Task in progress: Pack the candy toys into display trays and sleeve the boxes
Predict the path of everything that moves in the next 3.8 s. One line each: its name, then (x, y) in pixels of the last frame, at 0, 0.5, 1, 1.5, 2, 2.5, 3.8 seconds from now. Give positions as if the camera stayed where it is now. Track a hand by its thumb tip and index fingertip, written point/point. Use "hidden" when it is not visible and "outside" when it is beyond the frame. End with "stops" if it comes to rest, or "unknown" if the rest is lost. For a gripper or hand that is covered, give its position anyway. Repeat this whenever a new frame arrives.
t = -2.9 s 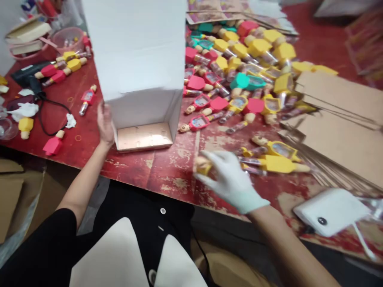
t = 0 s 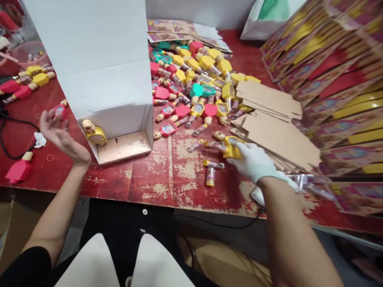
white display box with tall lid: (108, 92) (108, 92) (108, 92) (116, 99) (120, 101) (110, 107) (110, 107)
yellow candy toy: (232, 151) (174, 167) (153, 173) (107, 152) (104, 148) (78, 148) (121, 193)
left hand: (57, 133)/(56, 119) (165, 168)/(161, 157) (140, 178)/(145, 171) (91, 128)/(99, 128) (93, 127)/(99, 126) (75, 140)/(84, 125) (122, 193)/(118, 162)
right hand: (226, 155)/(232, 150) (171, 175)/(168, 159) (173, 177)/(160, 155) (118, 152)/(115, 142) (116, 148)/(112, 141) (101, 150)/(107, 129) (127, 195)/(128, 179)

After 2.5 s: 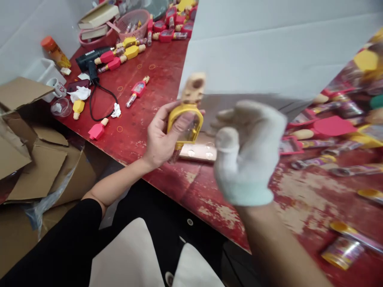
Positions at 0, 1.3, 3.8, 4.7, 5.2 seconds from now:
yellow candy toy: (185, 124) (203, 196) (181, 128) stops
yellow candy toy: hidden hidden (351, 182) (181, 144) (175, 137)
left hand: (188, 113)/(188, 97) (204, 195)/(194, 154) (174, 166)/(179, 157) (173, 169)/(178, 165) (171, 167)/(177, 164)
right hand: (206, 136)/(223, 110) (205, 199)/(200, 179) (341, 176)/(344, 163) (176, 150)/(182, 142) (177, 146)/(192, 132)

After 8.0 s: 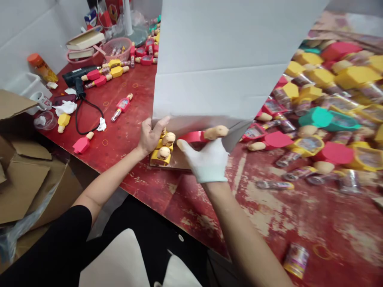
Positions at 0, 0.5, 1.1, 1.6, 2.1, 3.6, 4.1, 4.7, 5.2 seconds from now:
white display box with tall lid: (212, 92) (211, 88) (211, 88) (211, 88) (211, 88) (211, 88) (211, 88) (163, 57) (180, 80)
red candy toy: (253, 132) (233, 139) (195, 152) (184, 133) stops
red candy toy: (277, 140) (277, 140) (277, 140) (285, 135) (271, 172) (165, 157) stops
green candy toy: (316, 118) (316, 118) (316, 118) (316, 118) (316, 118) (316, 118) (321, 106) (242, 140) (230, 137)
left hand: (168, 116)/(164, 127) (161, 126)/(162, 94) (183, 148)/(206, 127) (187, 149)/(201, 130) (189, 149)/(201, 137) (200, 139)/(201, 117) unknown

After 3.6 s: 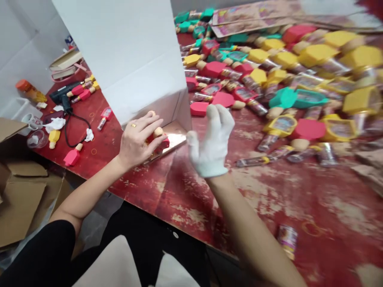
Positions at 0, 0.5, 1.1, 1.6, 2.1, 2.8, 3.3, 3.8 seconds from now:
white display box with tall lid: (141, 84) (141, 84) (121, 77) (144, 91) (144, 91) (144, 91) (154, 108) (153, 105)
green candy toy: (284, 98) (283, 91) (221, 132) (205, 133) (192, 138) (169, 146) (156, 138) (156, 138)
right hand: (183, 136)/(195, 113) (282, 84)/(277, 82) (223, 145)/(220, 128) (198, 139)/(201, 131) unknown

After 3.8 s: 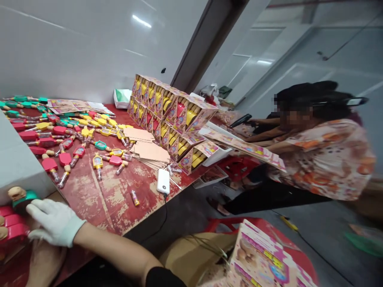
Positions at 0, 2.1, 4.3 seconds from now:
green candy toy: (101, 146) (67, 212) (36, 213)
left hand: (62, 238)/(61, 232) (73, 240)/(71, 223) (107, 224)/(105, 214)
right hand: (24, 237)/(27, 210) (78, 215)/(69, 209) (113, 210)/(114, 198)

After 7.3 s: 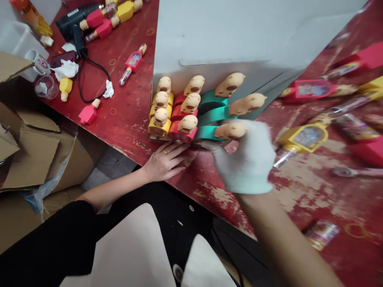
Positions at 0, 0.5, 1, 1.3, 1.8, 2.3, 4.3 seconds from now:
green candy toy: (211, 132) (199, 123) stops
left hand: (186, 169)/(186, 160) (184, 166)/(185, 158) (181, 163)/(184, 155) (182, 163)/(184, 156) (181, 164)/(183, 156) (179, 161)/(184, 153) (177, 157)/(184, 151)
right hand: (206, 140)/(226, 122) (191, 136)/(227, 94) (317, 153)/(336, 126) (219, 149)/(228, 137) (223, 150)/(230, 138) (225, 148)/(232, 135) (382, 89)/(369, 89)

